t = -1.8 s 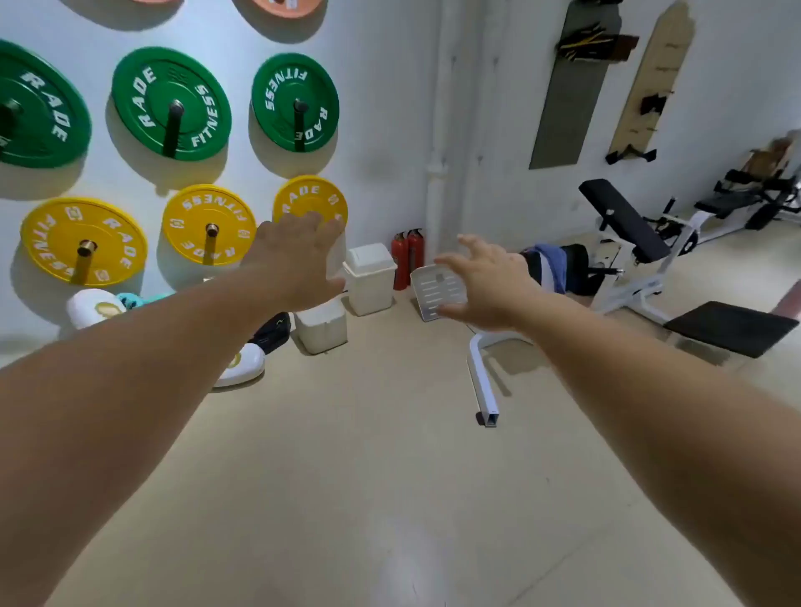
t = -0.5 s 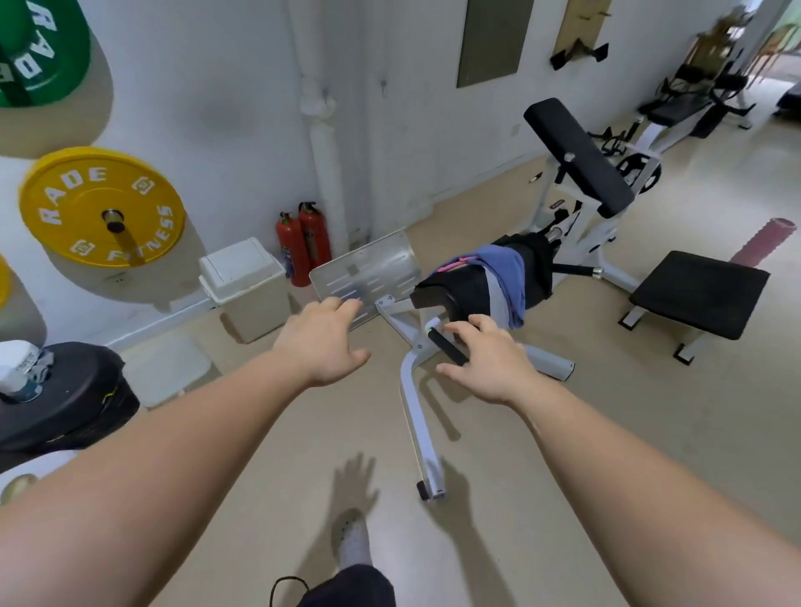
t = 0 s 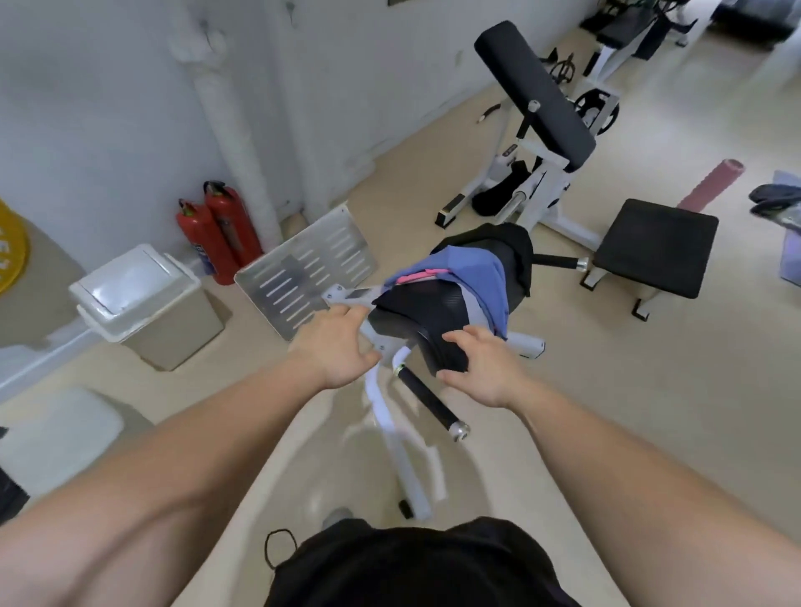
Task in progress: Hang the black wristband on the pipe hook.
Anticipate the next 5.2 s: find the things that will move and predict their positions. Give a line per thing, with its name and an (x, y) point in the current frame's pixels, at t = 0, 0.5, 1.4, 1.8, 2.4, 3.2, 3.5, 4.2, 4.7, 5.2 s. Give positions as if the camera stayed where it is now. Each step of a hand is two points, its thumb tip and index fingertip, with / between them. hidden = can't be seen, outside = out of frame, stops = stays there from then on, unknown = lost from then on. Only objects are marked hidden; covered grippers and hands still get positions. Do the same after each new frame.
black wristband: (419, 314) (419, 314) (419, 314) (451, 309) (464, 281) (466, 282) (460, 280) (318, 307) (183, 364) (211, 280)
black wristband: (503, 247) (503, 247) (503, 247) (503, 247) (503, 247) (503, 247) (487, 247) (378, 218) (266, 337) (222, 258)
left hand: (378, 351)/(365, 306) (404, 319)/(393, 302) (420, 335)/(424, 316) (464, 316)/(451, 288) (466, 257)/(471, 261) (468, 258)/(469, 259) (458, 259)/(463, 260) (300, 278)/(302, 281) (152, 288)/(153, 296) (156, 222)/(173, 210)
right hand: (438, 373)/(445, 334) (446, 309)/(444, 295) (447, 339)/(457, 328) (485, 311)/(494, 311) (517, 228)/(514, 248) (511, 251)/(527, 248) (517, 242)/(518, 236) (389, 176)/(383, 181) (245, 277)/(237, 291) (163, 179)/(167, 195)

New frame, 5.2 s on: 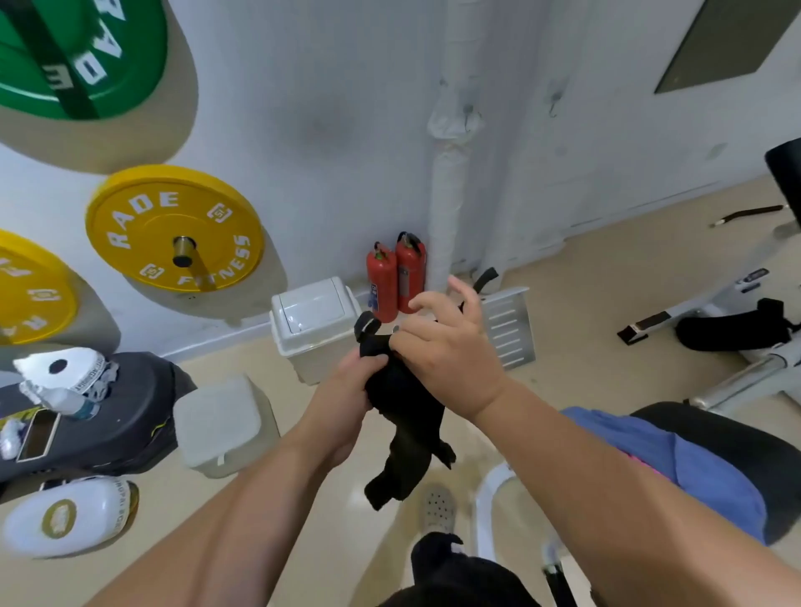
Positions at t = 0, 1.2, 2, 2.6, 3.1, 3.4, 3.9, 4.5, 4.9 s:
black wristband: (403, 419) (366, 247) (437, 209) (448, 191) (452, 196) (470, 190) (515, 193) (526, 210) (511, 206)
black wristband: (421, 394) (399, 220) (463, 204) (466, 185) (458, 194) (475, 188) (521, 193) (534, 209) (517, 205)
left hand: (384, 362)/(404, 353) (353, 153)/(366, 152) (455, 95)/(469, 105) (473, 82)/(486, 81) (467, 80)/(475, 80) (485, 74)/(488, 69) (549, 95)/(556, 93) (556, 124)/(561, 124) (548, 120)/(548, 126)
right hand: (410, 326)/(407, 343) (399, 141)/(391, 136) (458, 112)/(468, 111) (463, 82)/(466, 78) (466, 62)/(463, 68) (485, 65)/(486, 72) (558, 95)/(555, 99) (565, 122)/(568, 128) (556, 120)/(560, 123)

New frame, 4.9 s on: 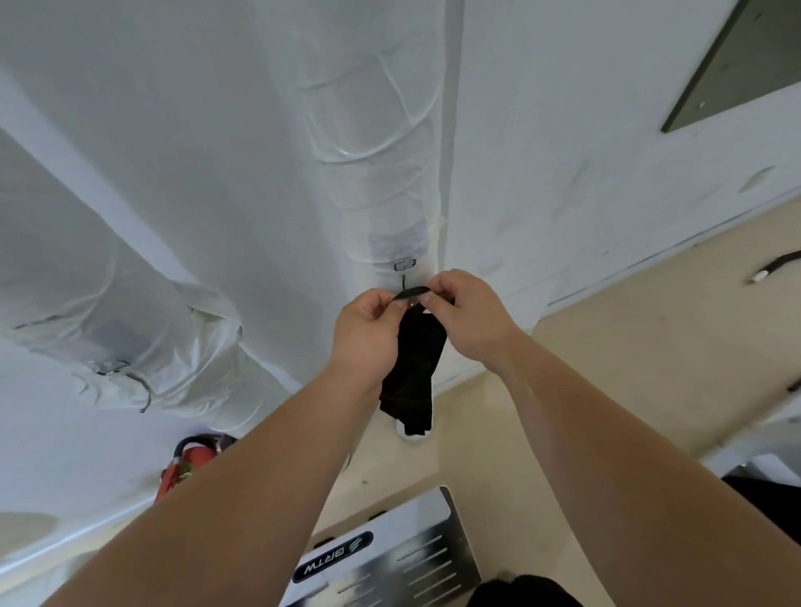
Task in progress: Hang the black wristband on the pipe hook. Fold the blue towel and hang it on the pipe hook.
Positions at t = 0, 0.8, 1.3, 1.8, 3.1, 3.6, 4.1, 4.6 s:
black wristband: (405, 369) (409, 372) (422, 384) stops
black wristband: (416, 369) (417, 372) (427, 391) stops
left hand: (399, 304)/(404, 315) (396, 307)/(396, 312) (223, 413)/(233, 404) outside unknown
right hand: (424, 294)/(431, 307) (415, 306)/(426, 302) (362, 419)/(359, 436) outside unknown

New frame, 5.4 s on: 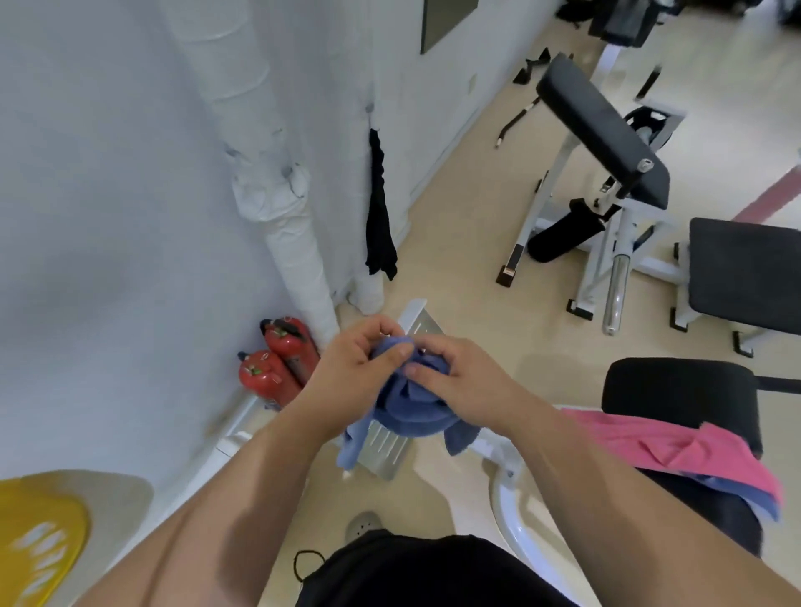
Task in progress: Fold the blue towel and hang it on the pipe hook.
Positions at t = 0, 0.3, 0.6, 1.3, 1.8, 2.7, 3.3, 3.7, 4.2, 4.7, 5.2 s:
blue towel: (408, 403) (369, 385) (345, 353) (339, 360) (351, 338) (456, 252) (489, 240) (496, 253) (419, 252) (422, 252) (449, 237)
left hand: (402, 344)/(402, 348) (336, 357)/(323, 364) (291, 336)/(288, 353) (284, 330)/(284, 342) (348, 275)/(354, 283) (421, 217)/(447, 215) (457, 204)/(480, 207) (463, 209)/(486, 214) (362, 193)/(368, 216) (320, 212)/(338, 227) (346, 219)/(362, 240)
right hand: (407, 363)/(395, 351) (405, 316)/(401, 333) (444, 290)/(441, 285) (369, 287)/(360, 301) (363, 279)/(369, 275) (434, 216)/(450, 222) (463, 202)/(481, 210) (467, 215)/(487, 217) (461, 267)/(471, 266) (486, 219)/(493, 222) (514, 178)/(515, 160)

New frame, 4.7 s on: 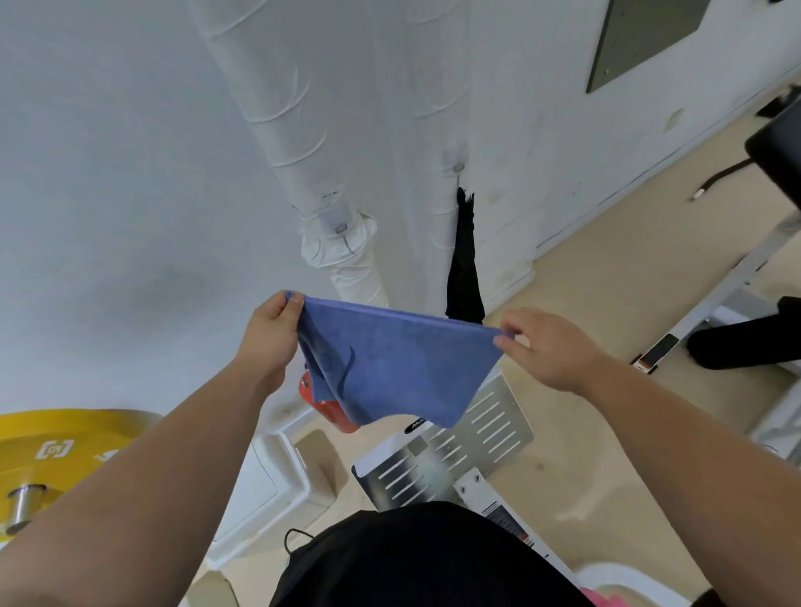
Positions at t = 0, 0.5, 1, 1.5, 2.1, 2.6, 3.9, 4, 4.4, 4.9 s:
blue towel: (394, 360) (423, 356) (431, 378) (430, 406) (431, 415) (394, 329) (423, 292) (420, 276) (396, 296) (423, 344)
left hand: (296, 294)/(310, 312) (315, 308)/(329, 331) (394, 325)/(413, 347) (408, 342)/(427, 362) (413, 346)/(433, 362) (356, 263)/(361, 291) (399, 215)/(452, 213) (398, 204)/(450, 201) (313, 239)/(359, 218) (325, 331)/(345, 296)
right hand: (498, 339)/(510, 346) (541, 303)/(548, 281) (454, 333)/(449, 326) (430, 353)/(426, 348) (429, 346)/(438, 345) (450, 310)/(463, 311) (468, 264)/(459, 261) (449, 306)/(439, 298) (467, 355)/(448, 328) (523, 336)/(524, 303)

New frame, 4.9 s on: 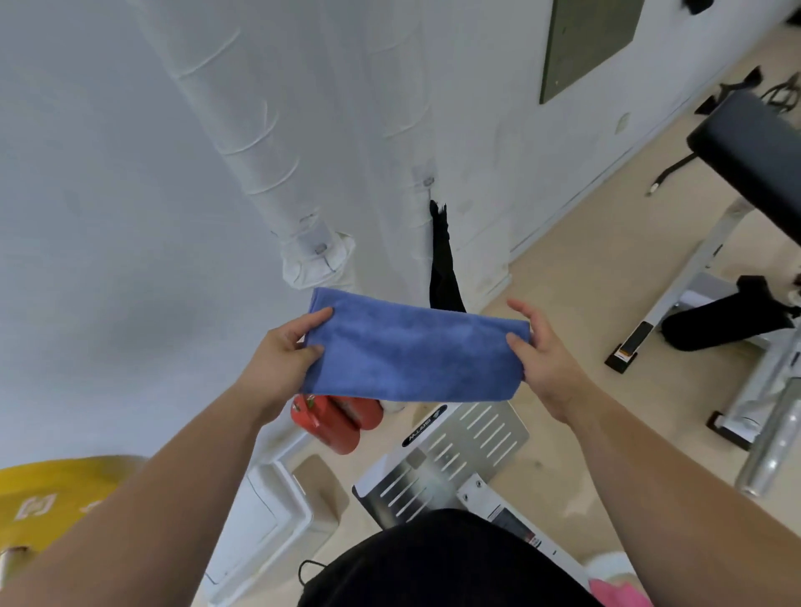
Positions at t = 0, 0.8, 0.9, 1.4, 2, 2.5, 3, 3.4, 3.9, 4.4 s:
blue towel: (413, 352) (358, 373) (341, 364) (257, 337) (237, 342) (239, 332) (295, 320) (332, 284) (329, 257) (325, 257)
left hand: (316, 349)/(332, 312) (340, 377)/(341, 328) (328, 360)/(328, 316) (251, 347)/(261, 300) (207, 338)/(219, 312) (220, 335)/(217, 309) (279, 329)/(280, 322) (317, 294)/(303, 268) (324, 278)/(309, 259) (322, 272)/(307, 268)
right hand: (507, 334)/(505, 302) (359, 361)/(365, 307) (339, 352)/(350, 298) (266, 324)/(264, 287) (257, 307)/(255, 271) (260, 325)/(256, 304) (313, 335)/(312, 311) (352, 277)/(342, 251) (346, 258)/(334, 237) (345, 256)/(333, 240)

